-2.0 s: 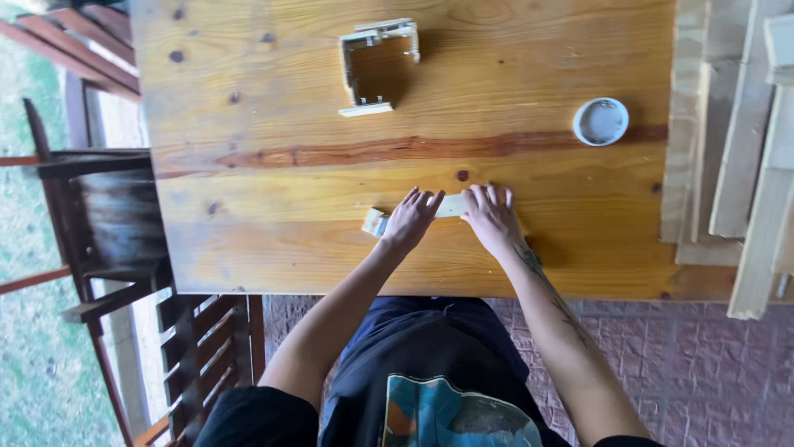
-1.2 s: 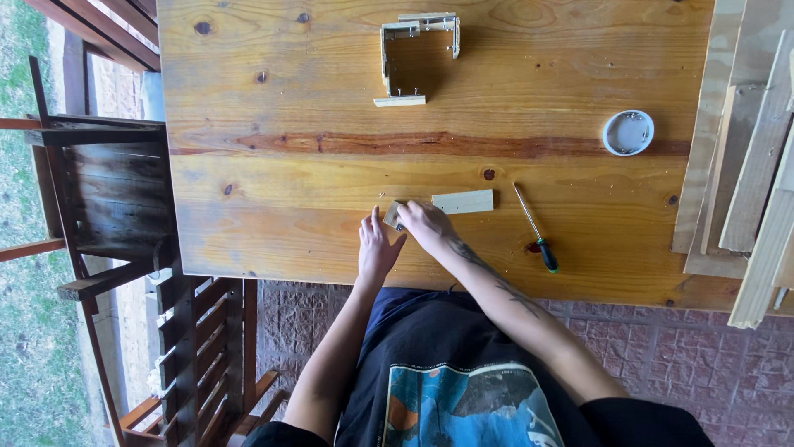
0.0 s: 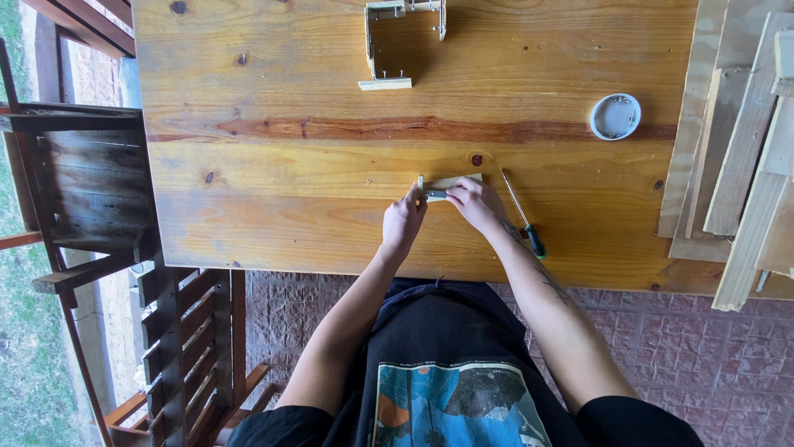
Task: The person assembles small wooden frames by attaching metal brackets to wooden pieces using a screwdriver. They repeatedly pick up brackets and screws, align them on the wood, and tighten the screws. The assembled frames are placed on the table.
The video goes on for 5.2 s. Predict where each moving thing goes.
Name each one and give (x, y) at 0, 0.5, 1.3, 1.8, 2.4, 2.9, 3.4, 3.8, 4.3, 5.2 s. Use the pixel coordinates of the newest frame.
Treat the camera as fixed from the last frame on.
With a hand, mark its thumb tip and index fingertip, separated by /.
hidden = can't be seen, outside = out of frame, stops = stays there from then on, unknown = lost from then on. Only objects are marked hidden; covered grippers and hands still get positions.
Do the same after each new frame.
left hand: (423, 199)/(417, 184) (424, 200)/(418, 187) (425, 201)/(418, 185) (424, 201)/(418, 187) (427, 221)/(424, 221) (438, 222)/(444, 203) (439, 220)/(442, 198) (439, 219)/(442, 200) (439, 218)/(442, 201) (436, 217)/(442, 193)
right hand: (445, 196)/(447, 193) (447, 195)/(448, 192) (449, 196)/(449, 194) (449, 196)/(450, 195) (450, 196)/(451, 194) (450, 196)/(450, 194) (450, 196)/(450, 194) (447, 197)/(448, 193) (446, 198)/(448, 193) (623, 108)/(624, 102)

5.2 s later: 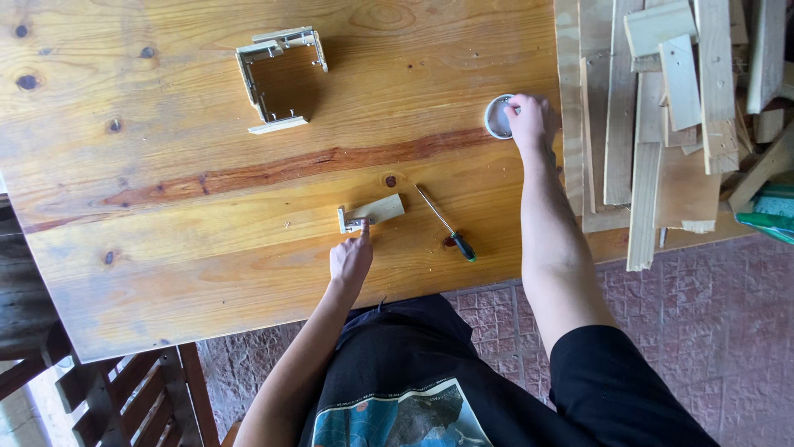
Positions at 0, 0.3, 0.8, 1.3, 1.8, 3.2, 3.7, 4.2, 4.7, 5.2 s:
flat wooden slat: (376, 211) (376, 211) (376, 211) (376, 211) (376, 211) (368, 219) (368, 226) (364, 222) (366, 221) (372, 233)
small metal screw: hidden hidden (426, 193) (372, 223) (362, 224) (361, 224) (360, 229) stops
right hand: (509, 108)/(509, 104) (515, 105)/(511, 99) (426, 179)/(427, 186) (374, 224)/(372, 218) (365, 225)/(362, 221) (366, 227)/(368, 226) (366, 228)/(366, 227) (366, 228)/(367, 227) (365, 228)/(370, 226) (442, 242)/(459, 235)

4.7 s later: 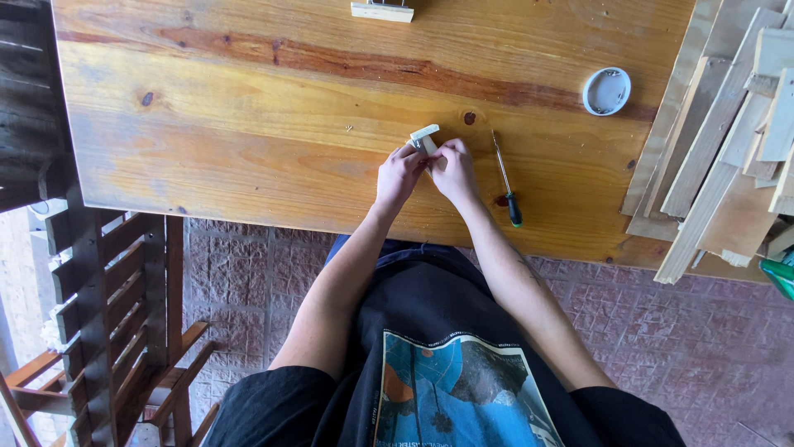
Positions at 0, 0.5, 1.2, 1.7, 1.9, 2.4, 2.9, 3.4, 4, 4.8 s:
screwdriver with black and green handle: (507, 185) (510, 190) (485, 209) (463, 192) (464, 192) (445, 173) (440, 170) (433, 169) (438, 167) (443, 165)
right hand: (429, 160)/(434, 159) (502, 198)/(522, 197) (490, 222)/(499, 220) (467, 204)/(473, 194) (468, 204)/(474, 194) (466, 187)/(457, 179) (452, 180)/(459, 183) (440, 182)/(446, 176) (450, 179)/(450, 170) (453, 174)/(459, 169)

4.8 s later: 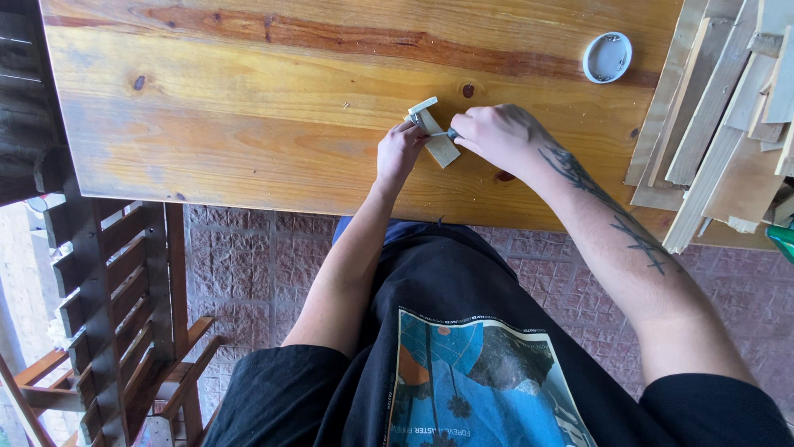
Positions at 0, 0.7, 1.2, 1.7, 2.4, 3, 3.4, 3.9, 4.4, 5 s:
right hand: (460, 140)/(466, 134) (459, 134)/(468, 129) (456, 140)/(463, 131) (455, 139)/(463, 135) (464, 144)/(476, 144) (466, 146)/(468, 143) (464, 150)/(472, 154) (455, 134)/(470, 138) (465, 141)/(468, 138) (458, 143)/(463, 141)

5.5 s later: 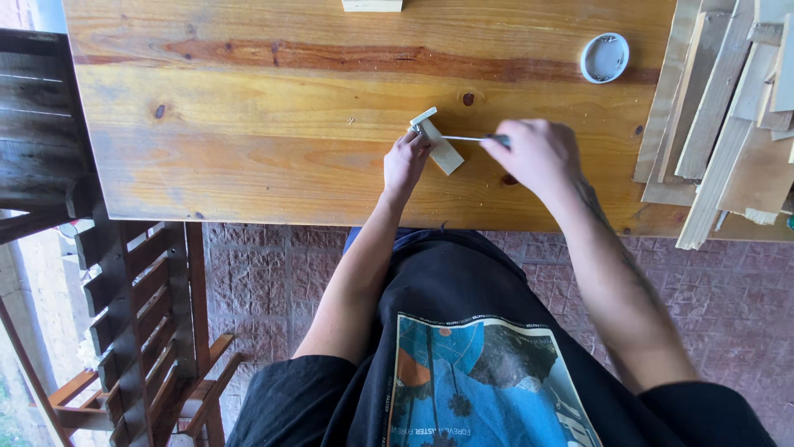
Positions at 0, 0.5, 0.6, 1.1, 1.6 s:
screwdriver with black and green handle: (488, 139) (516, 157) (519, 150) (533, 152) (533, 152)
left hand: (431, 149)/(428, 146) (426, 155)/(426, 153) (427, 158)/(426, 154) (429, 150)/(430, 150) (404, 148)/(406, 136)
right hand: (486, 143)/(502, 144) (515, 167)/(533, 166) (535, 139)/(549, 145) (607, 47)/(601, 51) (554, 70)/(556, 71)

